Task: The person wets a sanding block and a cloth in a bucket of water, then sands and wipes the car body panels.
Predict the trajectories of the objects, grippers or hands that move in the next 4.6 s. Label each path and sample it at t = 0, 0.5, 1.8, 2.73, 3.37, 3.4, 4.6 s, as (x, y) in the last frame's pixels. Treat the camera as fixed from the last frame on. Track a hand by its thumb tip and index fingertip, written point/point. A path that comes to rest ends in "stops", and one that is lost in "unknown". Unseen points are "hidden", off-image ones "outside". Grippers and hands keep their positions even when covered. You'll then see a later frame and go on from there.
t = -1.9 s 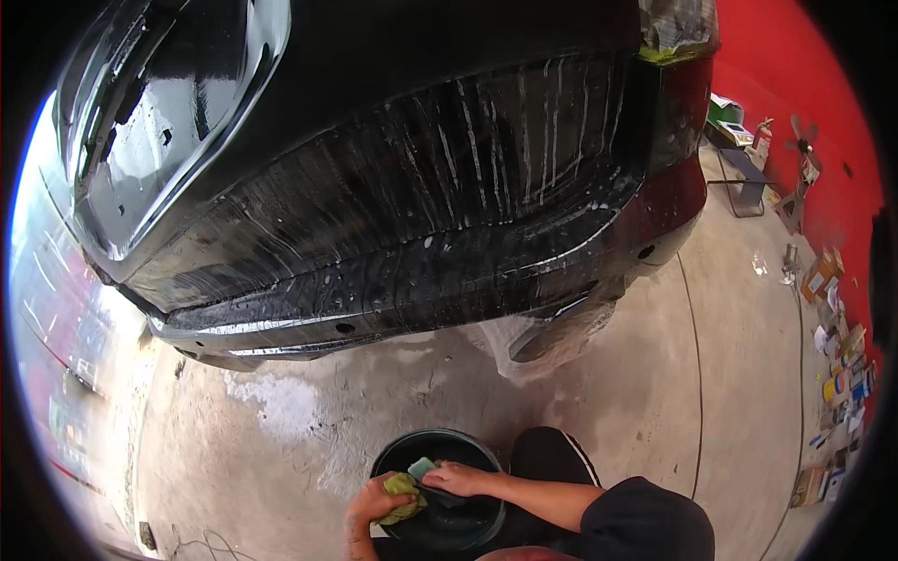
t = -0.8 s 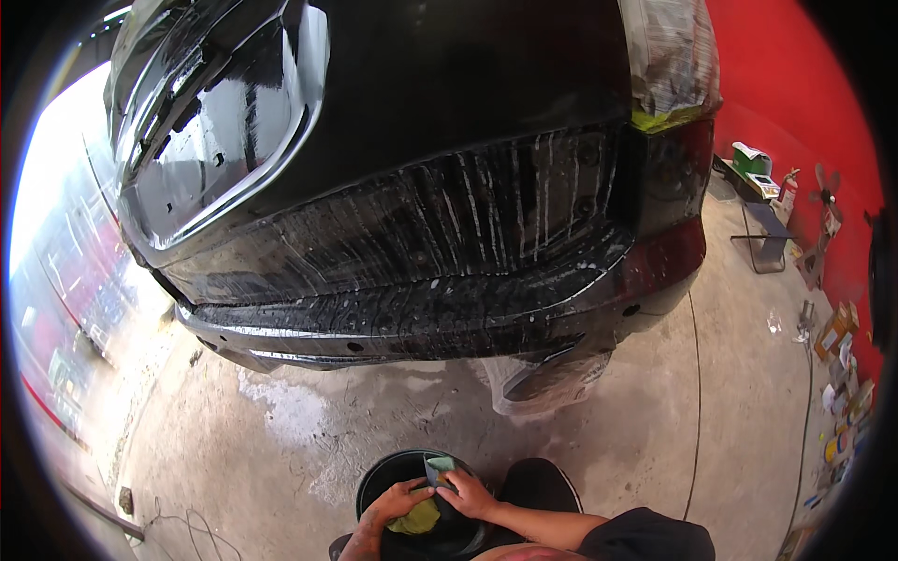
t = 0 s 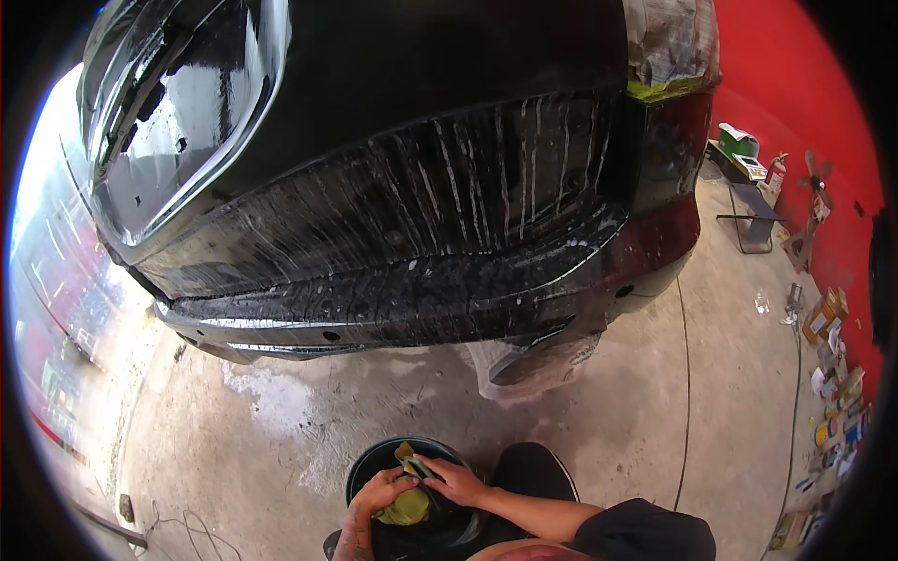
yellow-green cloth: (406, 506) (414, 502) (425, 496) (423, 497) (411, 502) stops
sanding block with sandpaper: (417, 467) (422, 468) (435, 469) (439, 473) (430, 478) (430, 478) (435, 471)
left hand: (415, 476)/(412, 476) (423, 473)/(418, 466) (434, 469)/(415, 443) (434, 471)/(413, 433) (426, 479)/(418, 443) (426, 480)/(417, 444) (430, 490)/(420, 463)

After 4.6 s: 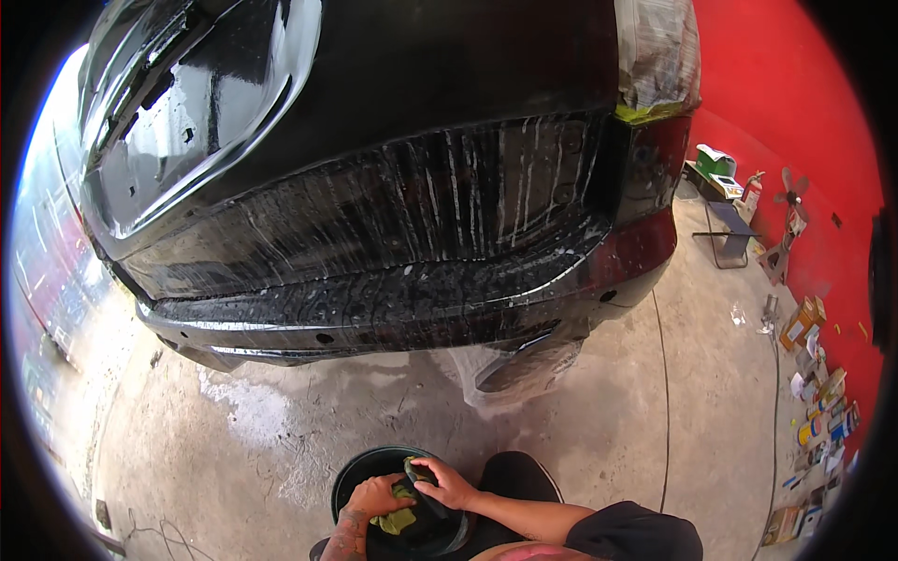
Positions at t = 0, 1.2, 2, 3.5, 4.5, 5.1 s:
left hand: (417, 499)/(404, 473) (416, 502)/(406, 484) (416, 504)/(396, 491) (416, 504)/(401, 491) (412, 505)/(398, 491) (387, 490)/(382, 480)

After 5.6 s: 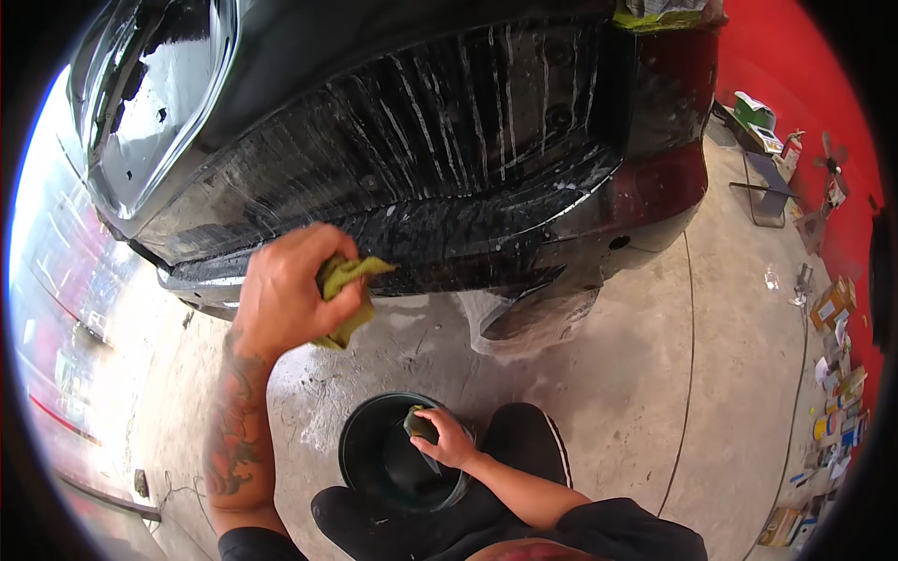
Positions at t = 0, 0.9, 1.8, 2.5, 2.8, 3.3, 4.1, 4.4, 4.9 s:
yellow-green cloth: (345, 295) (363, 169) (379, 178) (355, 184) (361, 178) (392, 388) (436, 455) (426, 454) (405, 452)
left hand: (352, 278)/(341, 254) (371, 111)/outside (395, 125)/(406, 13) (365, 128)/(382, 14) (375, 119)/(392, 5) (396, 355)/(396, 332) (440, 433)/(436, 425) (445, 443)/(441, 435) (418, 436)/(417, 428)

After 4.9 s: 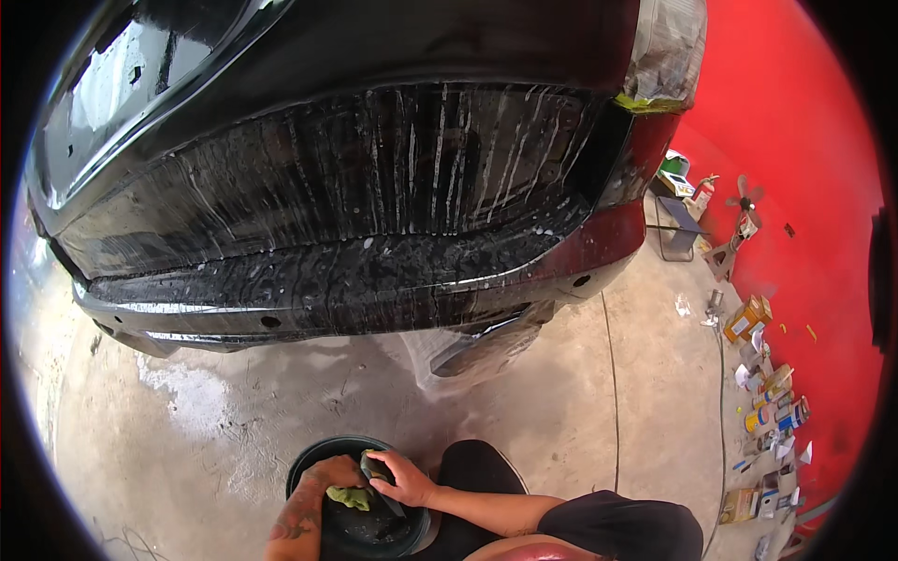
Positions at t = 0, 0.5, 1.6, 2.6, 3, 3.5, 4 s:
yellow-green cloth: (349, 496) (356, 492) (347, 469) hidden hidden (98, 220) (155, 178)
sanding block with sandpaper: (377, 475) (369, 464) (404, 459) (297, 496) outside outside outside
left hand: (361, 479)/(356, 471) (353, 479)/(354, 475) (349, 463)/(339, 451) unknown
right hand: (371, 478)/(369, 449) (367, 487)/(357, 454) (389, 458)/(386, 446) (280, 447)/(290, 456) (513, 541)/(508, 547) outside outside/(290, 554)

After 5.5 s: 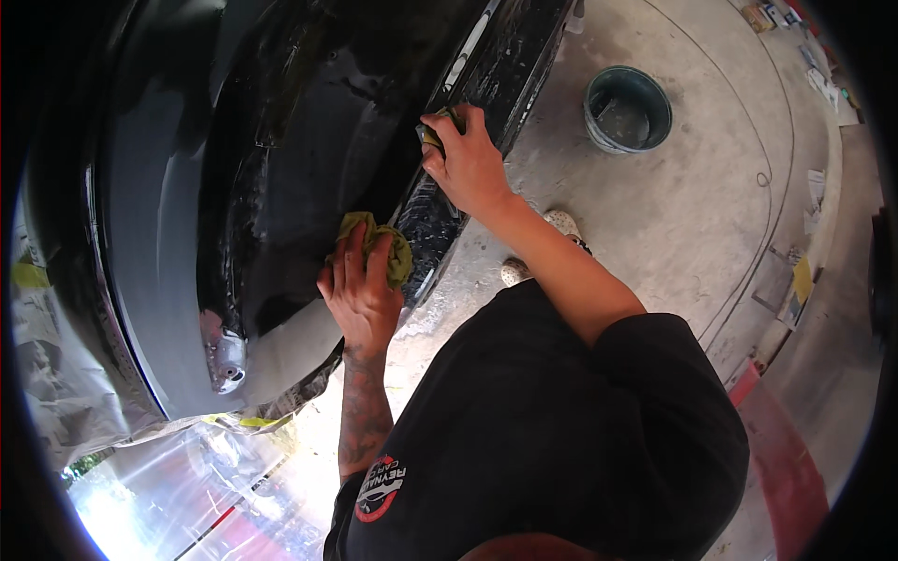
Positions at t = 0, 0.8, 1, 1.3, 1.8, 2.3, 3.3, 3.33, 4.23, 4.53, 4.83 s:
sanding block with sandpaper: (438, 132) (443, 83) (416, 142) (456, 60) (406, 161) (422, 135) outside outside (404, 179) (412, 141) (458, 49)
right hand: (428, 148)/(425, 116) (434, 106)/(439, 75) (414, 168)/(409, 138) (443, 78)/(451, 52) (402, 188)/(400, 157) (418, 160)/(411, 130) outside outside (405, 186)/(401, 156) (408, 155)/(412, 124) (444, 75)/(451, 48)

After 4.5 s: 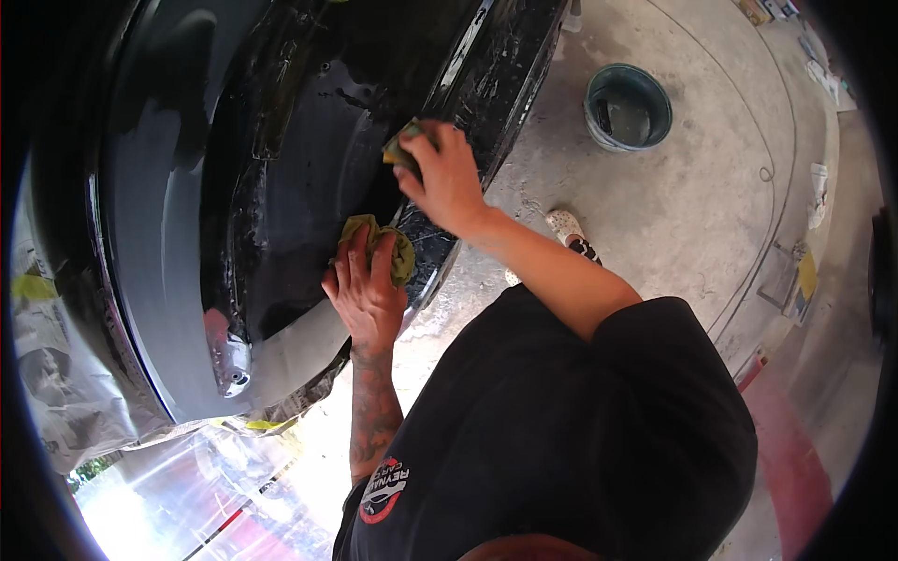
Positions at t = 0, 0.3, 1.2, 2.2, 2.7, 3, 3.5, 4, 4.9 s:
sanding block with sandpaper: (407, 147) (449, 54) (457, 65) (428, 133) (424, 166) (427, 152) (433, 152) (475, 35) outside
right hand: (404, 162)/(406, 131) (437, 81)/(442, 54) (446, 96)/(440, 69) (435, 156)/(422, 130) (437, 177)/(419, 152) (435, 171)/(419, 142) (438, 170)/(426, 145) (469, 60)/(463, 35) outside

